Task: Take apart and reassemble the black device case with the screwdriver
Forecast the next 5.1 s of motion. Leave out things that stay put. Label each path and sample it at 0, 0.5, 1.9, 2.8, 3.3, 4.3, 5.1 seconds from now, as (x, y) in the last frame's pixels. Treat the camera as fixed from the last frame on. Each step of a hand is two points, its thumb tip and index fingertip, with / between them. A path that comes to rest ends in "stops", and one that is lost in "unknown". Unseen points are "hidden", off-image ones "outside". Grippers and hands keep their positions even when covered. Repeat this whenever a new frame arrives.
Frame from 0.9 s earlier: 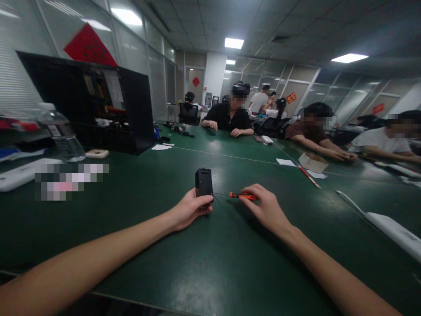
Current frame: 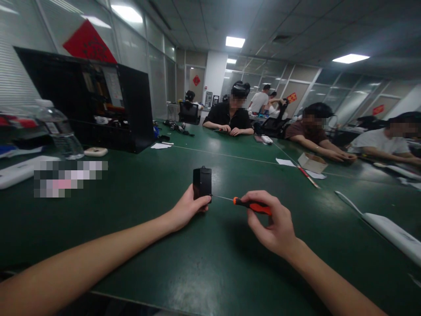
black case cover: (205, 183) (202, 183) (206, 186) (206, 186) (209, 189) stops
orange and black screwdriver: (245, 204) (233, 206) (230, 209) (226, 212) (226, 210) (229, 208) (234, 218)
left hand: (212, 197)/(206, 190) (208, 193)/(200, 182) (211, 197)/(203, 189) (207, 190)/(203, 191) (211, 196)/(205, 194) (211, 197)/(206, 194) (209, 199)/(201, 189)
right hand: (248, 210)/(246, 198) (234, 207)/(229, 212) (230, 209)/(229, 220) (226, 214)/(226, 218) (226, 213)/(221, 214) (228, 211)/(225, 211) (229, 209)/(222, 215)

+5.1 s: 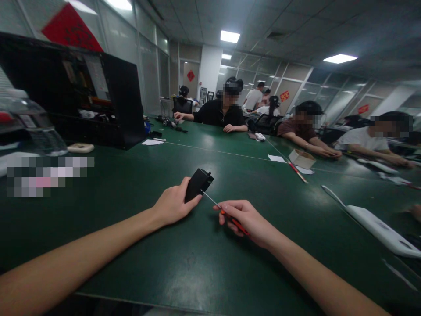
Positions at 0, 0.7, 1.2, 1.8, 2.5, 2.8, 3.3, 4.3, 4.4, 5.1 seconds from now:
black device case with circuit board: (197, 187) (197, 188) (199, 193) (200, 192) (196, 188) (200, 191) (203, 202) stops
black case cover: (201, 187) (201, 188) (202, 193) (203, 193) (199, 188) (203, 189) (204, 198) stops
orange and black screwdriver: (224, 213) (223, 212) (217, 213) (222, 213) (217, 213) (227, 207) (222, 209) (234, 196) (233, 197) (232, 199)
left hand: (200, 195)/(193, 185) (200, 197)/(193, 184) (201, 200)/(195, 190) (201, 198)/(198, 188) (196, 184)/(196, 191) (199, 183)/(198, 181) (205, 210)/(200, 193) (210, 206)/(208, 197) stops
right hand: (219, 204)/(214, 210) (217, 212)/(211, 213) (214, 219)/(204, 204) (215, 216)/(206, 204) (212, 217)/(206, 202) (213, 213)/(214, 212) (213, 216)/(211, 205) (242, 197)/(232, 194) (242, 198)/(232, 193) (239, 200)/(231, 197)

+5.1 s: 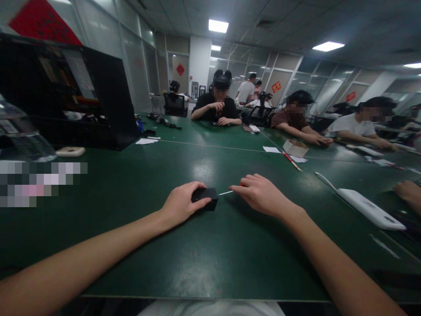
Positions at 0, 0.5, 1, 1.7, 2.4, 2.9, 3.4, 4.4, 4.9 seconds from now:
black device case with circuit board: (205, 198) (205, 200) (207, 206) (209, 208) (209, 209) (207, 208) (208, 201) (213, 198) (215, 194)
black case cover: (205, 192) (206, 195) (207, 201) (209, 203) (206, 187) (192, 169) (196, 172) (212, 191) (215, 189)
orange and black screwdriver: (232, 191) (225, 197) (221, 195) (217, 197) (231, 195) (222, 191) (229, 203) (171, 239) (171, 239)
left hand: (209, 199)/(206, 190) (210, 200)/(207, 191) (201, 210)/(205, 197) (204, 212)/(207, 198) (204, 193)/(206, 186) (191, 170)/(197, 174) (195, 175)/(201, 177) (208, 200)/(209, 183) (209, 201)/(211, 183)
right hand: (238, 192)/(230, 189) (223, 203)/(216, 194) (226, 199)/(221, 194) (225, 198)/(216, 195) (228, 200)/(225, 194) (219, 222)/(218, 198) (218, 211)/(217, 198) (225, 206)/(224, 192) (224, 205)/(231, 180)

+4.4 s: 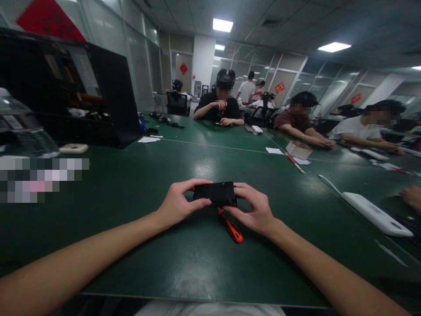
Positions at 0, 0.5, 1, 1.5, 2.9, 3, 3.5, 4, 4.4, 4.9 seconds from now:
black device case with circuit board: (216, 198) (218, 195) (221, 192) (214, 190) (210, 193) (208, 186) (204, 182) (187, 172) (193, 174) (194, 176)
black case cover: (214, 191) (218, 190) (221, 188) (214, 188) (210, 190) (209, 183) (206, 180) (190, 171) (195, 173) (196, 174)
orange and black screwdriver: (230, 226) (230, 226) (230, 226) (230, 226) (230, 226) (230, 226) (230, 226) (230, 226) (195, 233) (237, 178)
left hand: (211, 201)/(211, 184) (212, 202)/(214, 184) (205, 184)/(213, 181) (201, 182)/(206, 178) (212, 194)/(206, 174) (210, 188)/(201, 167) (217, 200)/(217, 182) (198, 177)/(197, 176) (206, 187)/(200, 184) (205, 186)/(201, 183)
right hand: (227, 208)/(227, 193) (227, 206)/(234, 181) (230, 202)/(232, 182) (223, 196)/(220, 180) (219, 198)/(217, 187) (219, 196)/(217, 185) (212, 197)/(207, 191) (184, 251)/(179, 225) (189, 246)/(185, 241) (246, 185)/(255, 165)

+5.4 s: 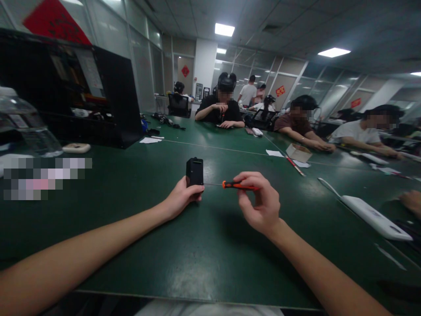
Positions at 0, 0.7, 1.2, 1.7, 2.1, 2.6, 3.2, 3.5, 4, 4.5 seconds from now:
orange and black screwdriver: (233, 185) (215, 197) (215, 200) (214, 200) (214, 200) (217, 196) (217, 194) (217, 195) (217, 198) (219, 203)
left hand: (206, 187)/(200, 184) (196, 184)/(192, 177) (198, 187)/(194, 176) (197, 186)/(195, 172) (197, 188)/(195, 174) (197, 176)/(194, 175) (200, 181)/(195, 178) stops
right hand: (239, 192)/(239, 186) (215, 197)/(213, 208) (213, 198)/(213, 210) (213, 199)/(212, 210) (212, 199)/(212, 207) (214, 196)/(211, 198) stops

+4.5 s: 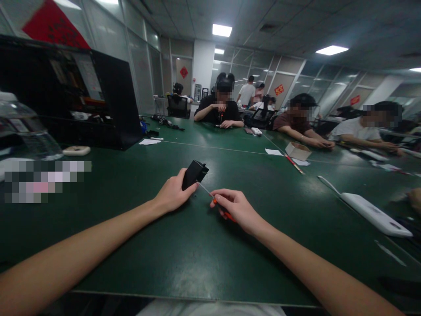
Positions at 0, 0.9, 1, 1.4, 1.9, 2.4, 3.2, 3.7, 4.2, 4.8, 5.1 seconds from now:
black device case with circuit board: (194, 176) (195, 177) (195, 177) (204, 184) (205, 191) (202, 201) (207, 202) stops
black case cover: (199, 176) (200, 177) (201, 177) (209, 183) (208, 189) (204, 197) (208, 197) stops
orange and black screwdriver: (216, 203) (216, 198) (219, 197) (221, 199) (224, 200) (223, 191) (231, 195) (227, 199) (235, 195) (221, 195) (222, 199)
left hand: (198, 184)/(192, 178) (199, 184)/(195, 178) (200, 182)/(198, 178) (210, 189)/(212, 180) (210, 199)/(203, 176) (203, 206)/(207, 193) (212, 203)/(210, 195) stops
right hand: (213, 194)/(208, 196) (210, 201)/(208, 197) (211, 199)/(209, 196) (206, 207)/(210, 193) (211, 210)/(210, 197) (228, 194)/(221, 190) (231, 197)/(229, 193) (227, 200)/(225, 198) (221, 202)/(224, 199) (226, 196)/(217, 192) (222, 201)/(210, 197)

